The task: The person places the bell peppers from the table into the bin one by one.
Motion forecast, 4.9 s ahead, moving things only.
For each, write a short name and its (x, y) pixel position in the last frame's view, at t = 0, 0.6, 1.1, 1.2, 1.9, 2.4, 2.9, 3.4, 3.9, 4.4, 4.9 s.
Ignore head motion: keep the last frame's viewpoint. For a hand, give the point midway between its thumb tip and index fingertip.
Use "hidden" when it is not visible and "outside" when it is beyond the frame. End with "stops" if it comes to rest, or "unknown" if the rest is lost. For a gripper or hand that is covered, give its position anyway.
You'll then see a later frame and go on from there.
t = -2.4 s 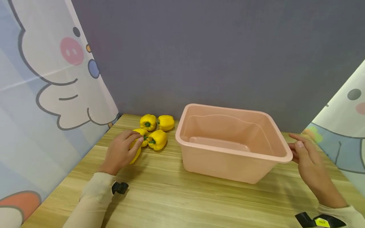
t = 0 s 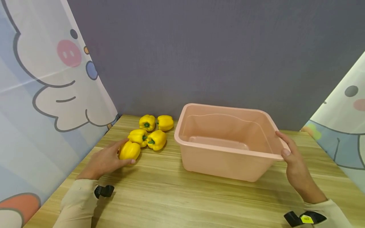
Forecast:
yellow bell pepper: (130, 152) (130, 152) (131, 151) (131, 151) (131, 152) (131, 152) (132, 150) (134, 150) (137, 149) (141, 150) (144, 148)
left hand: (127, 151) (128, 151) (128, 150) (128, 150) (128, 150) (128, 149) (129, 147) (131, 146) (134, 146) (138, 146) (142, 145)

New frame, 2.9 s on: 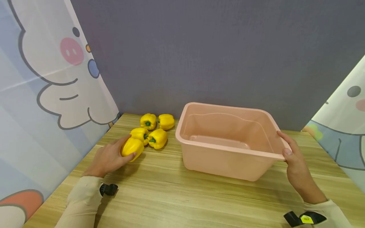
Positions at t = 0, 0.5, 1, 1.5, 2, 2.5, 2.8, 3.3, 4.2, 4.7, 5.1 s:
yellow bell pepper: (133, 149) (135, 148) (138, 148) (142, 148) (145, 147) (147, 145) (148, 143) (153, 138) (160, 131) (161, 126) (162, 122)
left hand: (130, 146) (132, 145) (135, 144) (139, 145) (143, 144) (144, 141) (145, 138) (148, 132) (155, 124) (156, 119) (157, 115)

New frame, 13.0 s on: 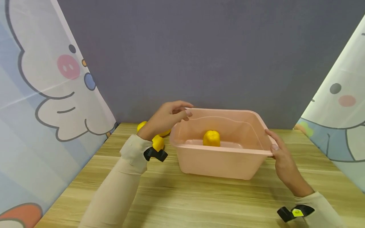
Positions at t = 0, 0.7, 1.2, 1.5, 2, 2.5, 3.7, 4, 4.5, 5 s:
left hand: (192, 111) (173, 120) (158, 117) (154, 118) (146, 123) (139, 129) (136, 138) (136, 138) (136, 141) (137, 143)

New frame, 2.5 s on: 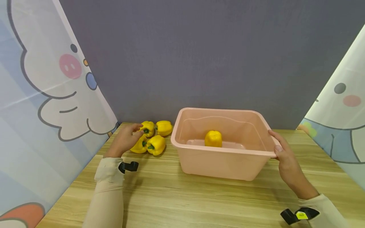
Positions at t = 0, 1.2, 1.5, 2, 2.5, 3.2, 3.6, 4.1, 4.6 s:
left hand: (140, 129) (138, 138) (137, 138) (138, 141) (138, 142) (136, 143) (134, 142) (134, 140) (134, 138)

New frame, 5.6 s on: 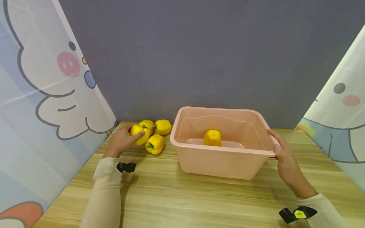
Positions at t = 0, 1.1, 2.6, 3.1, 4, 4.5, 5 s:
yellow bell pepper: (140, 135) (143, 131) (155, 126) (158, 124) (164, 120) (169, 120) (172, 121)
left hand: (135, 131) (139, 128) (151, 120) (154, 118) (159, 113) (163, 114) (168, 116)

